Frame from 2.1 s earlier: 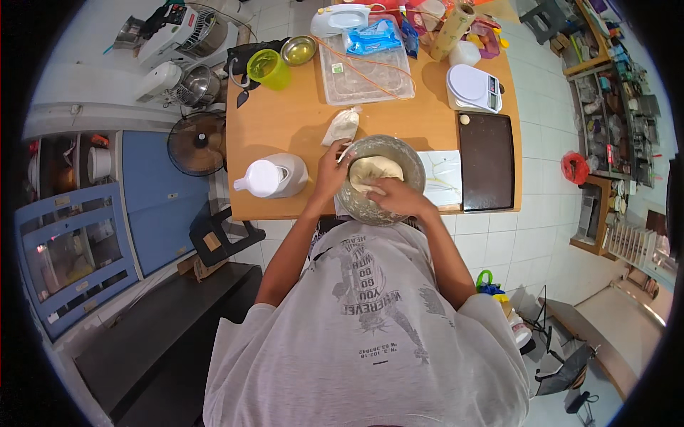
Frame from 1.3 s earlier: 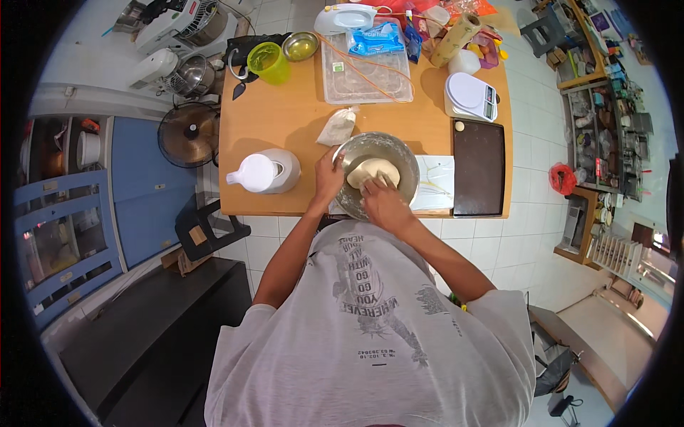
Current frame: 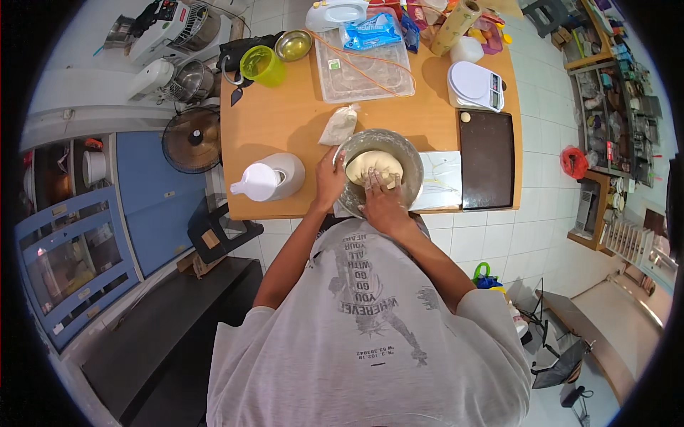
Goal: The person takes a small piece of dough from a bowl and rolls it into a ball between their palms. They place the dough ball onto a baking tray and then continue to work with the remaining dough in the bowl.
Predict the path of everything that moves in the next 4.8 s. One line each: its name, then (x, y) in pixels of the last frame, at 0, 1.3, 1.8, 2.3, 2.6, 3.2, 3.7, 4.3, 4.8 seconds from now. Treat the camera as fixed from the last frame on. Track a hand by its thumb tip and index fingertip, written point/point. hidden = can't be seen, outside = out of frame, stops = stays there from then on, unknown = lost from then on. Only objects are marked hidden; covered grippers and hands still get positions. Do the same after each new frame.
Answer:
large lump of dough: (374, 170) (383, 183) (377, 173) (376, 177) (375, 175) (371, 181) (370, 190) (377, 194) (376, 190)
left hand: (342, 154)/(343, 146) (350, 154)/(349, 146) (350, 152)/(349, 144) (342, 162)/(343, 156) (342, 161)/(342, 154) (359, 145)/(357, 137) (338, 166)/(339, 146) (347, 163)/(347, 146) (350, 162)/(352, 149)
right hand: (362, 208)/(367, 178) (385, 216)/(380, 197) (358, 199)/(363, 178) (377, 202)/(382, 188) (368, 204)/(372, 186) (371, 174)/(371, 161) (368, 188)/(356, 167) (377, 184)/(374, 159) (379, 188)/(374, 163)

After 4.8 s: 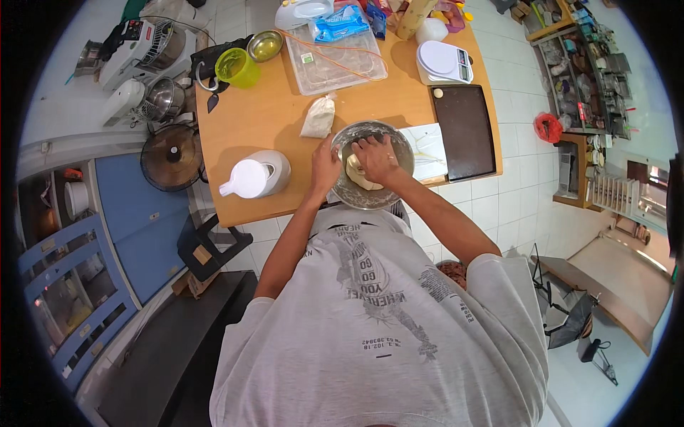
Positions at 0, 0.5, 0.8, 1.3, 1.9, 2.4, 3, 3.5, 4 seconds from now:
left hand: (335, 148)/(335, 134) (347, 131)/(352, 119) (357, 126)/(368, 114) (357, 132)/(367, 120) (358, 134)/(360, 124) (338, 166)/(334, 148) (334, 139)/(338, 127) (337, 131)/(339, 122) (336, 134)/(337, 122)
right hand: (365, 170)/(357, 146) (358, 168)/(364, 139) (359, 159)/(359, 144) (367, 167)/(367, 145) (362, 170)/(367, 149) (359, 175)/(354, 156) (361, 166)/(368, 148) (357, 164)/(364, 147) (358, 155)/(359, 138)

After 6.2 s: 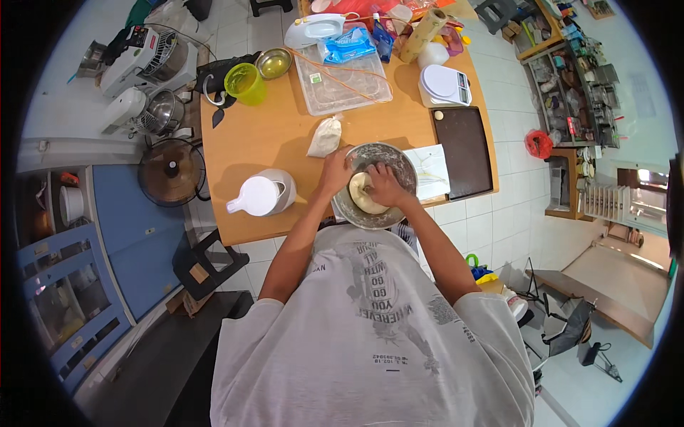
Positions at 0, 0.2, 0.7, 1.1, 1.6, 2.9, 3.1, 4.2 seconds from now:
left hand: (351, 157)/(353, 149) (350, 156)/(351, 148) (350, 159)/(353, 151) (354, 154)/(356, 145) (358, 150)/(360, 128) (374, 198)/(375, 175) (373, 198)/(377, 178) (378, 200)/(373, 173)
right hand: (364, 192)/(366, 175) (360, 183)/(366, 176) (367, 198)/(369, 172) (368, 192)/(370, 169) (367, 183)/(366, 173) (383, 193)/(381, 182) (384, 198)/(384, 189) (386, 198)/(388, 185)

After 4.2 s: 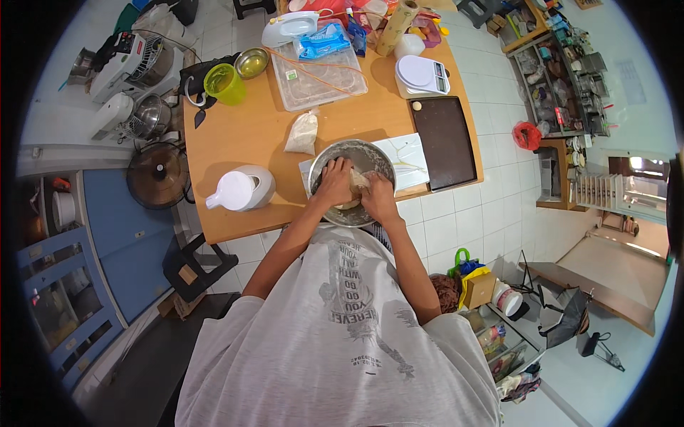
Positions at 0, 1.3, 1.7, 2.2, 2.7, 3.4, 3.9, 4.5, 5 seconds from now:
small piece of dough: (361, 181) (365, 186) (386, 181) (375, 166) (372, 172) (367, 177) (372, 166) (400, 171) (430, 173)
left hand: (356, 193)/(351, 165) (356, 194)/(358, 164) (365, 196)/(357, 161) (366, 188)/(367, 169) (360, 184)/(362, 169) (365, 182)/(367, 164) (365, 171)/(365, 155) (401, 180)/(393, 169) (419, 177)/(417, 162)
right hand: (363, 189)/(365, 177) (364, 189)/(366, 182) (384, 184)/(387, 174) (382, 180)/(385, 165) (376, 178)/(381, 167) (376, 187)/(375, 174) (380, 175)/(380, 164) (411, 180)/(414, 158) (435, 182)/(447, 157)

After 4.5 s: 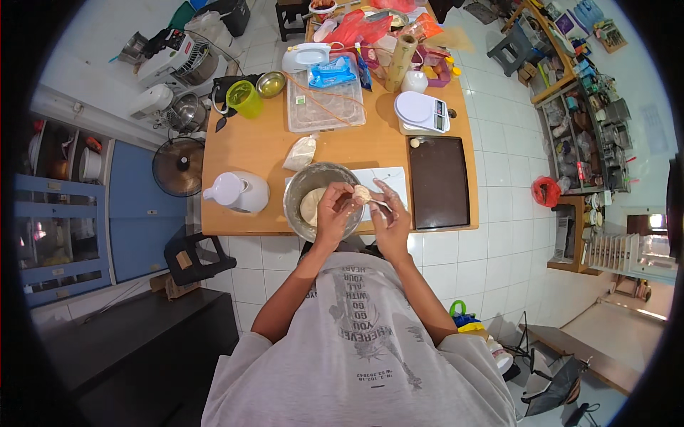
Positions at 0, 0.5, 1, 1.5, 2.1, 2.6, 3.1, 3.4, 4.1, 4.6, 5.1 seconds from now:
small piece of dough: (361, 194) (390, 200) (391, 208) (401, 224) (399, 210) (359, 184) (315, 185) (313, 188) (312, 185) stops
left hand: (362, 204)/(356, 191) (378, 202)/(381, 189) (390, 212)/(387, 192) (404, 232)/(396, 209) (399, 223)/(392, 200) (352, 193)/(349, 173) (302, 186)/(307, 177) (307, 187)/(316, 179) (308, 188)/(313, 178) (301, 188)/(311, 177) (306, 188)/(303, 176)
right hand: (371, 205)/(378, 183) (394, 210)/(408, 185) (421, 208)/(429, 186) (406, 223)/(404, 216) (406, 209)/(403, 202) (362, 187)/(366, 179) (319, 187)/(325, 178) (310, 201)/(317, 192) (318, 196)/(318, 184) (314, 191)/(319, 180) (314, 191)/(317, 178)

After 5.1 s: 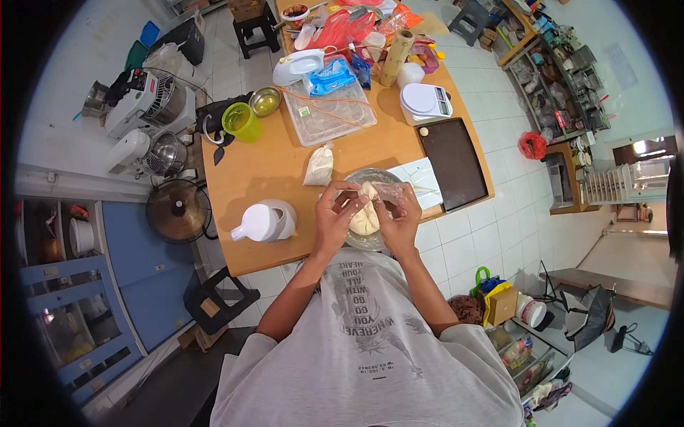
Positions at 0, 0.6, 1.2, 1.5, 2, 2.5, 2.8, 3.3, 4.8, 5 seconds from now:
small piece of dough: (368, 191) (362, 191) (358, 186) (361, 191) (358, 201) (356, 197) (352, 193) (358, 199) stops
left hand: (364, 201)/(357, 189) (357, 204)/(356, 187) (357, 193)/(353, 178) (362, 200)/(358, 179) (357, 206)/(358, 191) (354, 205)/(353, 187) (349, 196)/(349, 180) (350, 195)/(357, 189) (357, 198)/(361, 190) (356, 191)/(359, 185)

